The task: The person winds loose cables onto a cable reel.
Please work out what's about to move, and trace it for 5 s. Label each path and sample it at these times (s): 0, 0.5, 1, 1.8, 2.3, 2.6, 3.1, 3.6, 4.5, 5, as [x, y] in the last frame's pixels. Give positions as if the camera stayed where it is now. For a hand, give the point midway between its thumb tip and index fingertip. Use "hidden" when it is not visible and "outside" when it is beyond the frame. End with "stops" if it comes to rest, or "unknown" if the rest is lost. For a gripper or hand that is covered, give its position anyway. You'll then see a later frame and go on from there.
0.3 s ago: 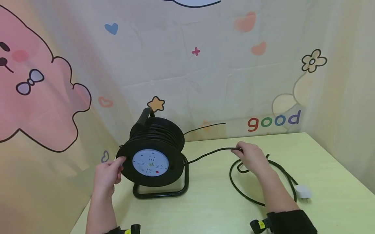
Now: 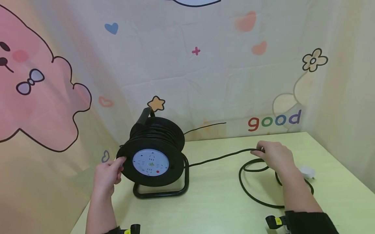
black cable with white plug: [253, 168] [255, 168] [254, 168] [242, 170] [233, 171] [227, 171] [225, 174] [232, 173] [236, 165] [239, 161]
left hand: [132, 161] [132, 161] [134, 153] [152, 147] [170, 153] [175, 156] stops
right hand: [253, 152] [255, 151] [247, 150] [222, 154] [206, 161] [201, 163] [216, 168] [232, 159] [243, 143] [248, 143]

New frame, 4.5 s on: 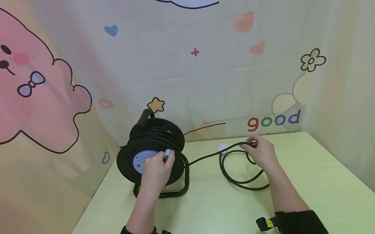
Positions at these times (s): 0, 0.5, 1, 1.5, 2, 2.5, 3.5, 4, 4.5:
black cable with white plug: [236, 165] [239, 161] [246, 163] [245, 163] [245, 164] [242, 166] [237, 173] [237, 174] [234, 175]
left hand: [173, 156] [174, 157] [173, 157] [174, 157] [176, 158] [180, 163] [179, 175] [175, 180] [174, 180]
right hand: [243, 143] [248, 143] [251, 145] [250, 145] [247, 146] [239, 149] [217, 153] [207, 155] [216, 160]

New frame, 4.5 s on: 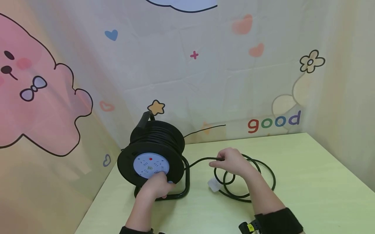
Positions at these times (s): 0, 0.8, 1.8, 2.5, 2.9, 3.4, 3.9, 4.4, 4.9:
black cable with white plug: [234, 177] [236, 167] [252, 164] [251, 165] [251, 166] [246, 169] [240, 172] [231, 176] [218, 178]
left hand: [175, 182] [175, 183] [174, 182] [174, 182] [172, 185] [164, 190] [154, 190] [144, 186] [135, 179]
right hand: [217, 161] [243, 146] [252, 142] [255, 146] [251, 145] [240, 144] [230, 147] [220, 151] [208, 151]

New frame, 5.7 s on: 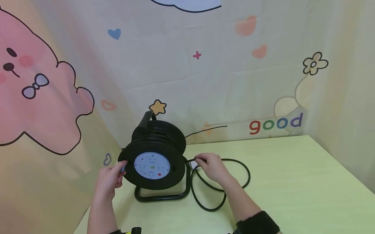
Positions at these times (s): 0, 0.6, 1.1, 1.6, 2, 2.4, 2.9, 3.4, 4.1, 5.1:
black cable with white plug: [217, 183] [216, 184] [220, 175] [231, 169] [235, 169] [238, 169] [243, 172] [245, 172] [243, 172] [235, 176]
left hand: [133, 164] [134, 163] [133, 163] [134, 163] [134, 163] [134, 163] [134, 163] [134, 163] [132, 158] [143, 151]
right hand: [198, 157] [205, 162] [226, 155] [247, 149] [251, 146] [252, 142] [253, 141] [252, 142] [248, 143] [233, 145]

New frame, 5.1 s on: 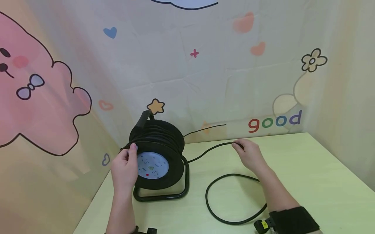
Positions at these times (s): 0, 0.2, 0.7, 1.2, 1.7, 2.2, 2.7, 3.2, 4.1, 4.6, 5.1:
black cable with white plug: [234, 175] [231, 175] [227, 176] [224, 178] [211, 184] [207, 185] [211, 185] [222, 179] [245, 170] [242, 171] [238, 174]
left hand: [140, 151] [143, 151] [154, 150] [168, 154] [183, 165] [184, 167] [184, 167] [183, 168] [183, 172] [183, 175] [181, 179]
right hand: [232, 143] [229, 143] [222, 144] [214, 149] [197, 156] [196, 158] [207, 157] [225, 154] [247, 146] [243, 147] [235, 149]

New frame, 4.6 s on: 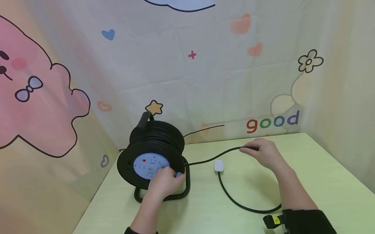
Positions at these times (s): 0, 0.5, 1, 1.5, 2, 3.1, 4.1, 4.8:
black cable with white plug: [240, 172] [236, 174] [228, 177] [216, 181] [205, 189] [202, 191] [241, 162] [244, 161]
left hand: [181, 175] [179, 180] [173, 182] [163, 189] [150, 188] [138, 185] [137, 184] [136, 183]
right hand: [240, 148] [232, 150] [221, 152] [210, 155] [200, 160] [201, 164] [243, 147] [244, 146]

